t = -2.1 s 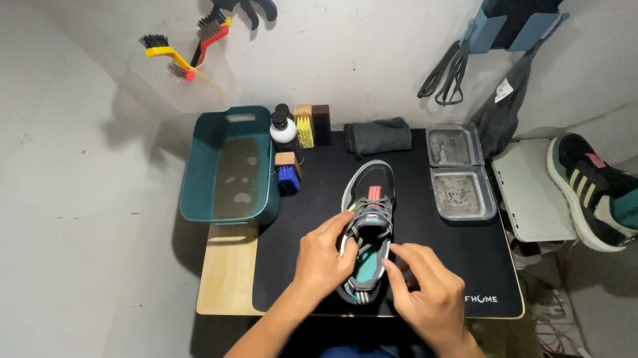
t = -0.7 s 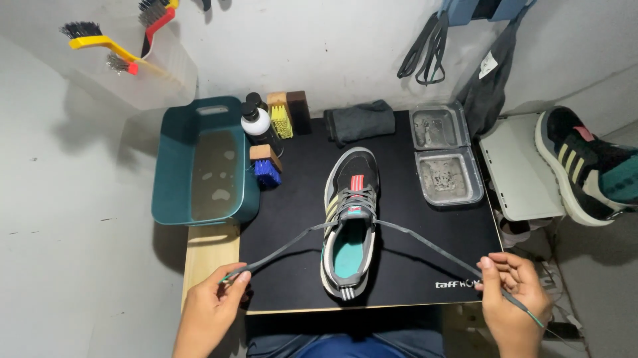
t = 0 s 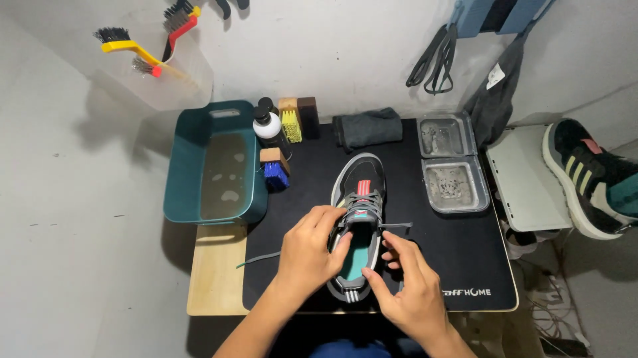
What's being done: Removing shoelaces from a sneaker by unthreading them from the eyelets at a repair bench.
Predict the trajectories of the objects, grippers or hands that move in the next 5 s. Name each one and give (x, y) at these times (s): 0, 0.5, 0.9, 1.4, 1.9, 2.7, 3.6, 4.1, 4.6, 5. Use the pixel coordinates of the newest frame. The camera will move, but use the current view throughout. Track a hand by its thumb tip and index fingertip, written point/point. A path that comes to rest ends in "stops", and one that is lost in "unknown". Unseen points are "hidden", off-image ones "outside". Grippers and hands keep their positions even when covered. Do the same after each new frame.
grey and black sneaker with teal insole: (358, 226) (347, 217) (352, 226) (352, 219) stops
grey shoelace with teal tips: (363, 205) (363, 205) (368, 201) (370, 196) (357, 191) (366, 199) (371, 185) (368, 181) (366, 188) (368, 193)
left hand: (346, 233)/(342, 212) (350, 225)/(336, 208) (361, 205)/(364, 206) (368, 195)/(368, 195) (365, 214)/(364, 194) (369, 214)/(369, 201) (369, 218)/(365, 203) (369, 216)/(365, 202) (371, 216)/(363, 204) (369, 210)/(368, 204)
right hand: (367, 271)/(385, 236) (386, 223)/(385, 194) (364, 226)/(369, 211) (375, 213)/(370, 206) (366, 208)/(368, 209) (386, 191)/(386, 195) (390, 189)/(385, 197) (370, 200)/(368, 206) (367, 206)/(369, 202) (378, 213)/(374, 208)

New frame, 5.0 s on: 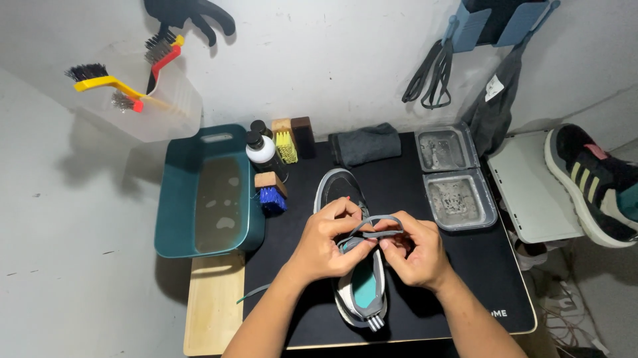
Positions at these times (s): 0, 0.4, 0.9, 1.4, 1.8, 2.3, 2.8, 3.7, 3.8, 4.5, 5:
grey and black sneaker with teal insole: (354, 247) (363, 248) (363, 248) (369, 245) (371, 243) (373, 242) (371, 242) (361, 248) (362, 249) (354, 251) (356, 244)
grey shoelace with teal tips: (371, 225) (371, 231) (373, 231) (377, 233) (382, 220) (404, 224) (376, 215) (366, 232) (368, 231) (362, 228) (364, 224)
left hand: (373, 239)/(371, 233) (364, 227)/(374, 229) (365, 223)/(373, 229) (377, 228)/(382, 230) (386, 243)/(380, 233) (378, 242)/(386, 227) (359, 247)/(352, 242) (354, 255)/(341, 264) (357, 260)/(342, 247) (349, 241)/(342, 247) (350, 242)/(342, 244)
right hand: (382, 240)/(377, 236) (381, 227)/(387, 245) (378, 240)/(380, 239) (372, 235)/(376, 233) (409, 236)/(408, 246) (547, 207)/(536, 208) (392, 232)/(413, 209) (366, 251)/(374, 252) (370, 256)/(380, 258) (339, 255)/(359, 248) (340, 251)/(370, 242)

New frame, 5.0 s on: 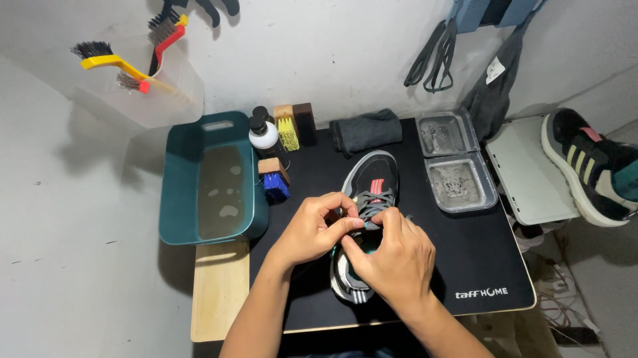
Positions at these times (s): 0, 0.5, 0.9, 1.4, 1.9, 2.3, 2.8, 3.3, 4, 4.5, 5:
grey and black sneaker with teal insole: (365, 225) (366, 226) (369, 229) (371, 229) (366, 228) (352, 229) (359, 225) (361, 224) stops
grey shoelace with teal tips: (373, 205) (371, 206) (373, 206) (374, 210) (376, 213) (359, 203) (354, 203) (350, 208) (347, 199) (348, 203) (340, 187)
left hand: (360, 223)/(351, 225) (360, 214)/(356, 219) (361, 205)/(358, 210) (362, 197)/(358, 204) (353, 194)/(353, 203) (350, 199)/(355, 186) (344, 222)/(345, 199) (333, 214)/(330, 219) (325, 192)/(322, 207) (359, 230)/(359, 235) (340, 200)/(332, 195)
right hand: (349, 233)/(379, 223) (360, 235)/(380, 233) (356, 229)/(375, 230) (360, 242)/(365, 255) (458, 217)/(457, 252) (359, 226)/(361, 194) (358, 227)/(356, 220) (364, 238)/(359, 225) (353, 240)/(368, 228) (357, 241)/(363, 222) (353, 242)/(367, 226)

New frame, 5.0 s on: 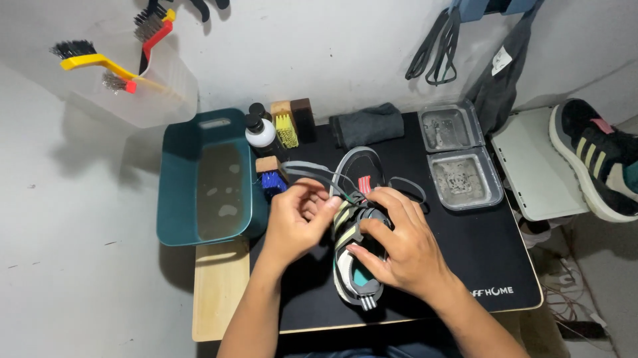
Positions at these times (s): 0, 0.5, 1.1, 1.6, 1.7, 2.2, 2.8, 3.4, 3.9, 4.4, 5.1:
grey and black sneaker with teal insole: (359, 227) (366, 226) (373, 230) (396, 245) (382, 235) (359, 226) stops
grey shoelace with teal tips: (337, 187) (371, 201) (378, 206) (435, 270) (424, 231) (381, 207) (360, 200) (363, 202) (368, 205) (377, 205) (377, 201)
left hand: (336, 201)/(328, 195) (357, 216)/(359, 184) (362, 212)/(351, 215) (474, 264)/(457, 225) (406, 209)/(393, 199) (340, 212)/(335, 228) (285, 252)/(298, 262) (303, 269)/(292, 258) (360, 236)/(360, 231) (377, 209)/(372, 191) (371, 203)/(383, 200)
right hand: (349, 245)/(365, 228) (377, 237)/(389, 215) (379, 252)/(387, 219) (450, 261)/(446, 254) (488, 265)/(481, 260) (538, 271)/(526, 264) (510, 258)/(538, 235) (418, 229)/(417, 213) (378, 333)/(386, 316) (377, 240)/(390, 217) (386, 231)/(382, 223)

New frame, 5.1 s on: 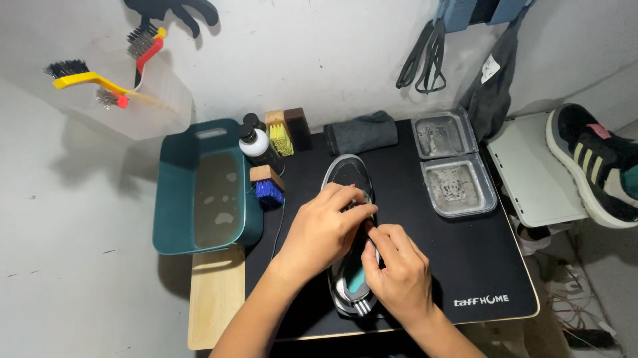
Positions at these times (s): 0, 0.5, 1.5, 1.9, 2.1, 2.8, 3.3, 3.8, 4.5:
grey shoelace with teal tips: (365, 211) (348, 204) (368, 200) (349, 201) (343, 201) (355, 201) (332, 205) (357, 200) (365, 185)
left hand: (359, 213)/(371, 210) (321, 181)/(323, 179) (354, 210)/(357, 215) (316, 167)/(323, 171) (303, 171)/(305, 167) (322, 187)/(340, 178) (272, 176)/(283, 176) (354, 220)/(360, 212) (360, 214)/(363, 207)
right hand: (375, 241)/(370, 233) (375, 242)/(369, 226) (377, 244)/(373, 227) (380, 247)/(372, 230) (379, 245)/(371, 229) (378, 248)/(352, 229) (375, 245)/(367, 228) (374, 245)/(377, 215) (428, 192)/(422, 189)

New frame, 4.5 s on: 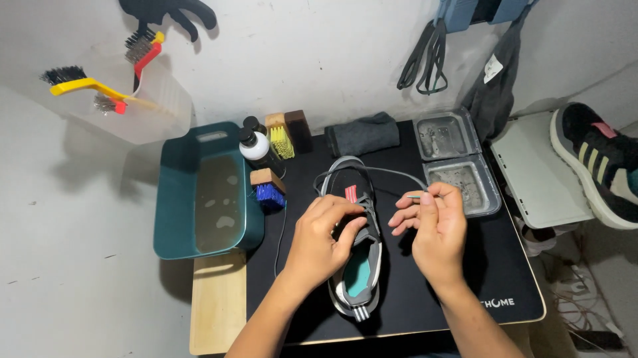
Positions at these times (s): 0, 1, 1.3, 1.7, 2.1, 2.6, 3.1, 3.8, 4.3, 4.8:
grey and black sneaker with teal insole: (355, 237) (344, 239) (348, 243) (350, 242) (347, 244) (349, 244) (347, 241) stops
grey shoelace with teal tips: (367, 189) (331, 224) (340, 226) (348, 228) (341, 221) (332, 215) (346, 208) (343, 209) (327, 212) (340, 208)
left hand: (362, 219)/(364, 211) (349, 271)/(352, 268) unknown
right hand: (431, 195)/(425, 192) (347, 235)/(344, 220) (351, 227)/(347, 224) (347, 227)/(341, 219) (346, 209)/(346, 208) (349, 221)/(349, 226) (370, 180)/(349, 170) (361, 138)/(354, 143) (340, 223)/(347, 229) (363, 146)/(344, 146)

